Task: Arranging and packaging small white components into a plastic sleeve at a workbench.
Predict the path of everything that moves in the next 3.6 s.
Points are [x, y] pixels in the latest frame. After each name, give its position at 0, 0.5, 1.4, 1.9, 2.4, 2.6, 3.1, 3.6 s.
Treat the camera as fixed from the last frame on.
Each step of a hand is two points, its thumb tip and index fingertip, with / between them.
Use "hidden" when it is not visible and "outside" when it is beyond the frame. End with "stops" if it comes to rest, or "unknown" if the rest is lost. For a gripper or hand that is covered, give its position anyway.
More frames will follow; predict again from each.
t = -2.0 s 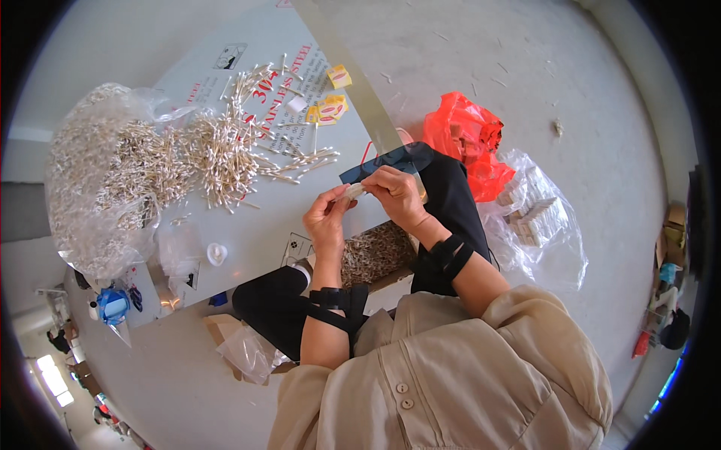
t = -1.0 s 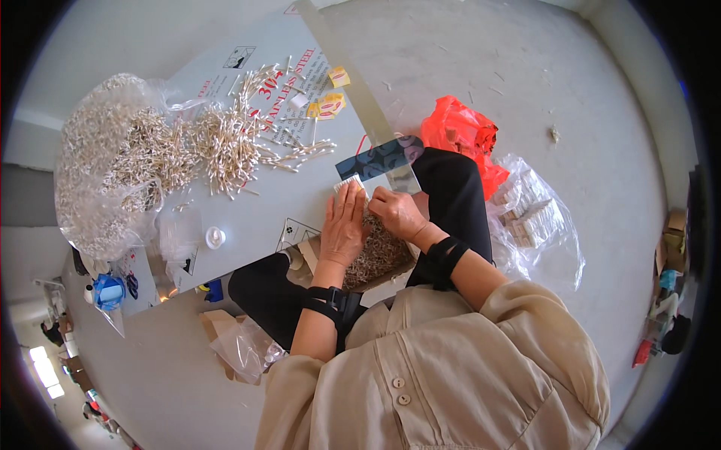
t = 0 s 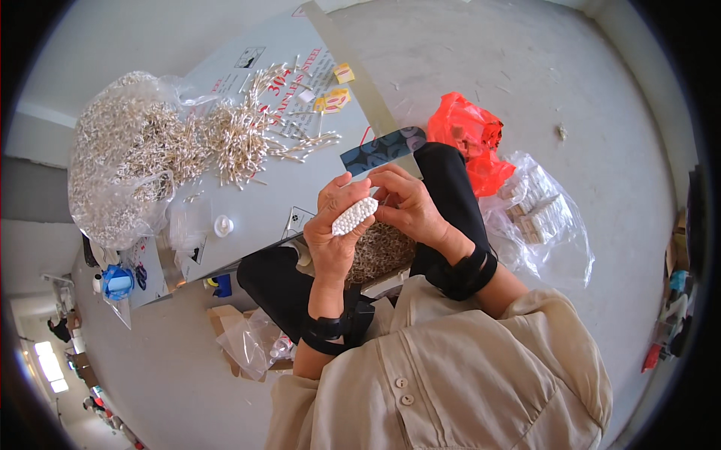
filled cotton swab packet with yellow label: [355, 214] [368, 218] [367, 208] [368, 208] [368, 208] [368, 208] [367, 211] [367, 214]
left hand: [378, 216]/[367, 189] [390, 222]/[382, 196] [381, 221]/[374, 190] [376, 221]/[378, 193] [372, 219]/[380, 198] [372, 219]/[380, 196] [364, 222]/[377, 200] [364, 224]/[374, 203]

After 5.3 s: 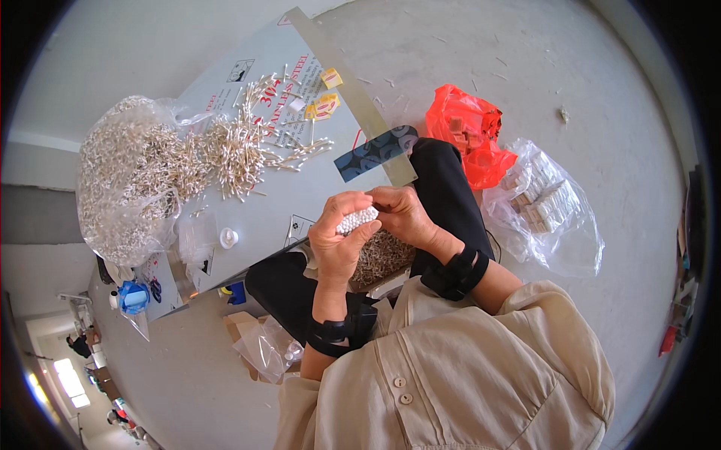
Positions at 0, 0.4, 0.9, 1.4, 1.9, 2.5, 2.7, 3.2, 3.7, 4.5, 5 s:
filled cotton swab packet with yellow label: [358, 218] [461, 121] hidden hidden hidden hidden hidden hidden hidden hidden hidden
empty clear plastic sleeve: hidden hidden hidden hidden [207, 237] [344, 224] [357, 224] [365, 197] [379, 198] [402, 158] [426, 113]
left hand: [380, 223]/[364, 197] [341, 218]/[339, 211] [249, 231]/[247, 231] [236, 240]/[234, 242] [215, 237]/[210, 244] [337, 235]/[327, 237] [350, 223]/[345, 225] [352, 221]/[351, 228] [384, 209]/[377, 217] [380, 172]/[382, 168] [408, 118]/[411, 112]
right hand: [367, 215]/[359, 203] [464, 132]/[458, 135] [422, 155]/[417, 156] [391, 190]/[387, 194] [393, 196]/[391, 199] [351, 227]/[343, 202] [368, 220]/[368, 219] [379, 186]/[384, 181] [381, 198]/[382, 206] [396, 185]/[402, 187] [420, 130]/[418, 135]

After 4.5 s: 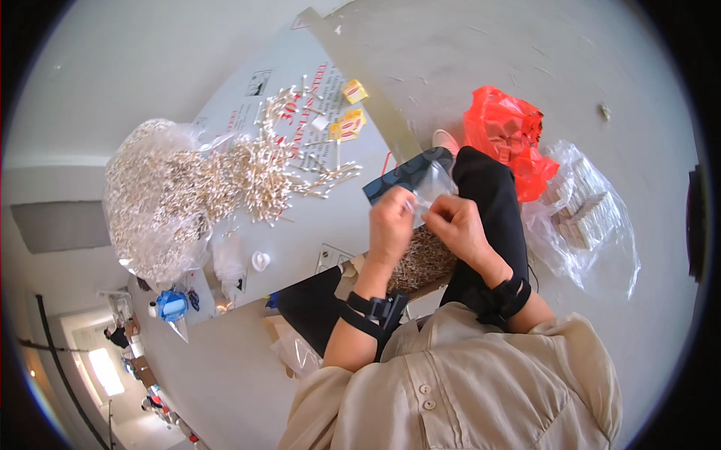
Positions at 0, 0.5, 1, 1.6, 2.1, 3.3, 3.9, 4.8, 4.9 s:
empty clear plastic sleeve: [434, 187] [460, 127] [459, 138] [454, 140] [463, 137] [447, 156] [448, 152] [435, 162] [436, 163]
left hand: [409, 202]/[411, 199] [440, 134]/[443, 127] [437, 145]/[442, 137] [426, 145]/[433, 140] [431, 145]/[434, 134] [418, 149]/[414, 151] [415, 152]/[414, 152] [413, 160]/[411, 159] [409, 162]/[409, 160]
right hand: [427, 217]/[433, 219] [453, 147]/[452, 152] [453, 161]/[451, 164] [450, 166]/[447, 171] [459, 159]/[456, 163] [445, 167]/[440, 178] [436, 174]/[435, 185] [430, 182]/[427, 189] [426, 188]/[423, 195]

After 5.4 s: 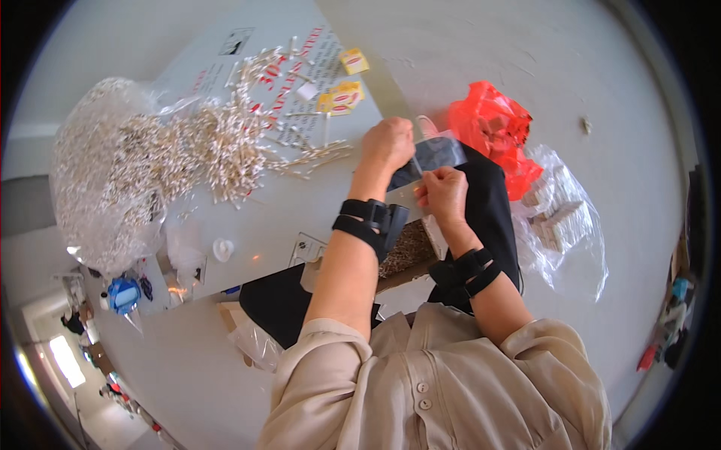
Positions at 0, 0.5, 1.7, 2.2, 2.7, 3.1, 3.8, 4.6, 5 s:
bunch of wooden cotton swabs: [317, 157] [317, 157] [328, 187] [320, 193] [338, 182] [333, 185] [344, 181] [352, 179] [358, 184]
left hand: [404, 138]/[405, 141] [406, 143]/[407, 143] [339, 204]/[325, 181] [295, 211]/[292, 203] [327, 180]/[326, 174] [313, 207]/[315, 201] [335, 192]/[332, 186] [368, 200]/[339, 165] [374, 213]/[346, 173]
right hand: [424, 172]/[423, 185] [422, 179]/[426, 181] [347, 167]/[349, 163] [358, 188]/[356, 180] [361, 197]/[358, 191] [359, 198]/[358, 193] [359, 201]/[357, 197] [378, 173]/[374, 158] [383, 167]/[376, 157]

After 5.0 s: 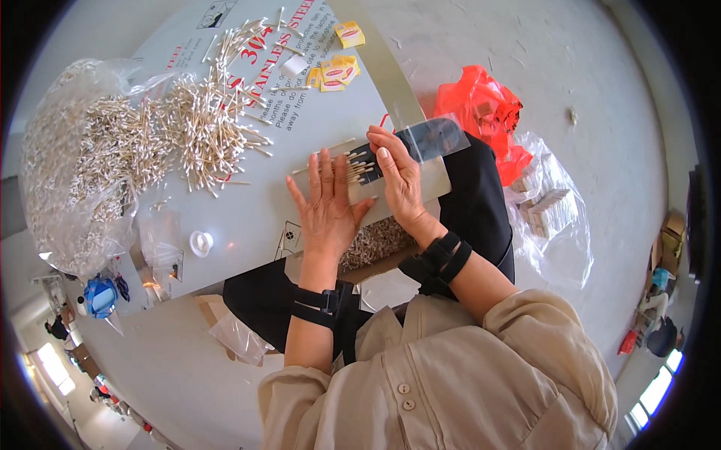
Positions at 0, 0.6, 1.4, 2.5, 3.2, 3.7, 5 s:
left hand: [366, 199]/[336, 155] [313, 165]/[298, 143] [309, 169]/[306, 143] [331, 178]/[303, 150] unknown
right hand: [380, 149]/[371, 138] [368, 135]/[358, 119] [371, 144]/[361, 128] [387, 138]/[379, 125] [384, 176]/[381, 173] [385, 176]/[381, 172] [381, 169]/[375, 162]

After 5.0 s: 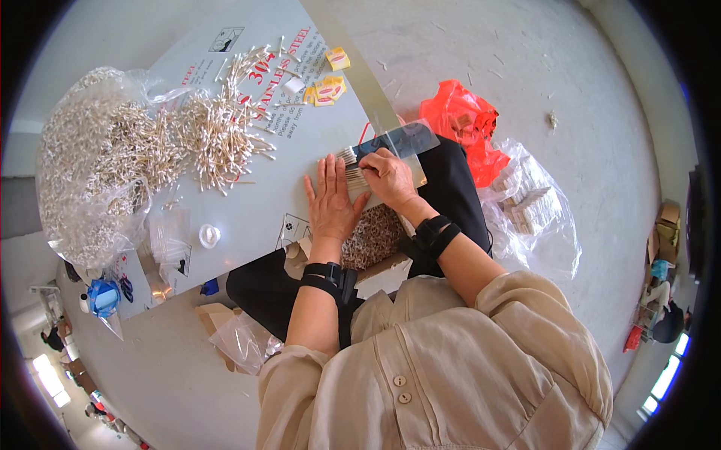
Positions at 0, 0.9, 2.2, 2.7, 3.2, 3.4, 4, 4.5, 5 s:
bunch of wooden cotton swabs: [347, 171] [346, 170] [349, 176] [352, 177] [348, 170] [353, 170] [360, 162] [372, 157] [371, 160]
pair of cotton swabs: hidden hidden [340, 154] [330, 137] stops
right hand: [368, 171]/[363, 164] [363, 167]/[360, 165] [359, 158]/[357, 154] [348, 140]/[343, 128] [369, 182]/[357, 154] [366, 171]/[361, 146] [379, 141]/[369, 129] [394, 162]/[383, 130] [389, 170]/[375, 144]

